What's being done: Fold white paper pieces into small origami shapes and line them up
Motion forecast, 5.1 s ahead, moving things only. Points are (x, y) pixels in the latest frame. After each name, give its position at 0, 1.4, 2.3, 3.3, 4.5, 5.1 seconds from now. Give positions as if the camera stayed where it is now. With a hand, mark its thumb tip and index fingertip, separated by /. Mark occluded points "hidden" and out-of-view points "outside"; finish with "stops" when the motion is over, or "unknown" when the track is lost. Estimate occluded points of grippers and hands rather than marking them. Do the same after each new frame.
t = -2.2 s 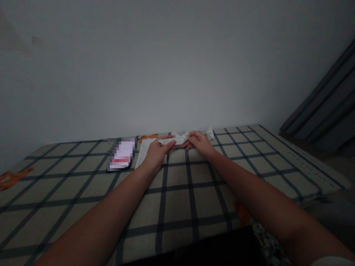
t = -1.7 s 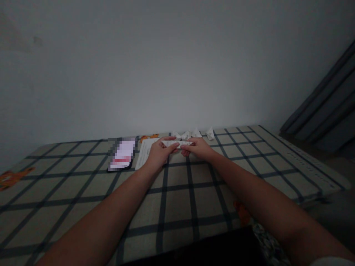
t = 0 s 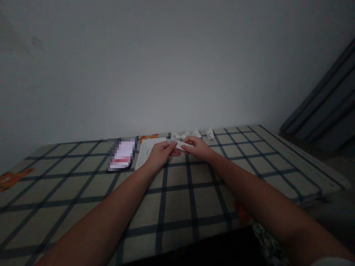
left hand: (177, 144)/(178, 148) (175, 142)/(177, 140) (179, 145)/(179, 143) (179, 154)/(181, 140) (179, 151)/(179, 154) (178, 151)/(180, 153)

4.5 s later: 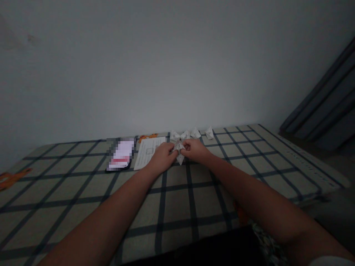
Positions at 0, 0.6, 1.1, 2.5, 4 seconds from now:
white paper origami piece: (180, 151) (180, 151) (179, 151) (172, 146) (217, 130)
left hand: (178, 151)/(178, 154) (178, 151)/(179, 153) (178, 149)/(180, 145) (167, 145)/(166, 138) (220, 152)/(226, 148)
right hand: (182, 151)/(184, 152) (183, 151)/(184, 153) (182, 151)/(181, 151) (173, 154)/(173, 148) (226, 133)/(225, 133)

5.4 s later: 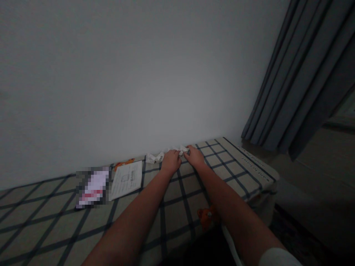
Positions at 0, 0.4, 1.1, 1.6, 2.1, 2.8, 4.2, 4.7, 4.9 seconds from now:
white paper origami piece: (184, 151) (180, 152) (175, 154) stops
printed white paper sheet: (128, 178) (128, 178) (128, 178) (132, 176) (120, 173) (132, 168) (138, 161) (116, 168) (116, 176)
left hand: (179, 158)/(181, 153) (164, 165)/(164, 163) (129, 172)/(132, 165) (127, 169)/(129, 165) (133, 173)/(134, 173) (135, 176)/(127, 172) (132, 175)/(122, 173) (138, 174)/(136, 169) unknown
right hand: (185, 153)/(187, 148) (168, 156)/(167, 154) (130, 187)/(135, 178) unknown

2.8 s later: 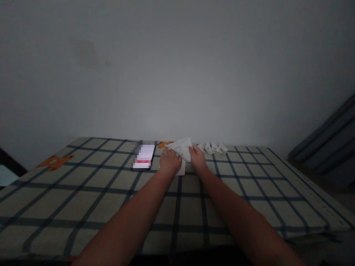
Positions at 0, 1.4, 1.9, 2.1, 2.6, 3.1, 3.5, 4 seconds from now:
printed white paper sheet: (181, 149) (196, 143) (176, 143) (173, 151) (183, 144) (189, 147) (194, 149) (194, 149)
left hand: (180, 157)/(172, 151) (178, 155)/(168, 150) (185, 155)/(181, 151) unknown
right hand: (189, 148)/(186, 149) (201, 146)/(199, 141) (185, 156)/(178, 149) (180, 160)/(173, 154) (182, 163)/(175, 159) (201, 150)/(199, 144) (201, 151)/(200, 150) (204, 148)/(201, 140)

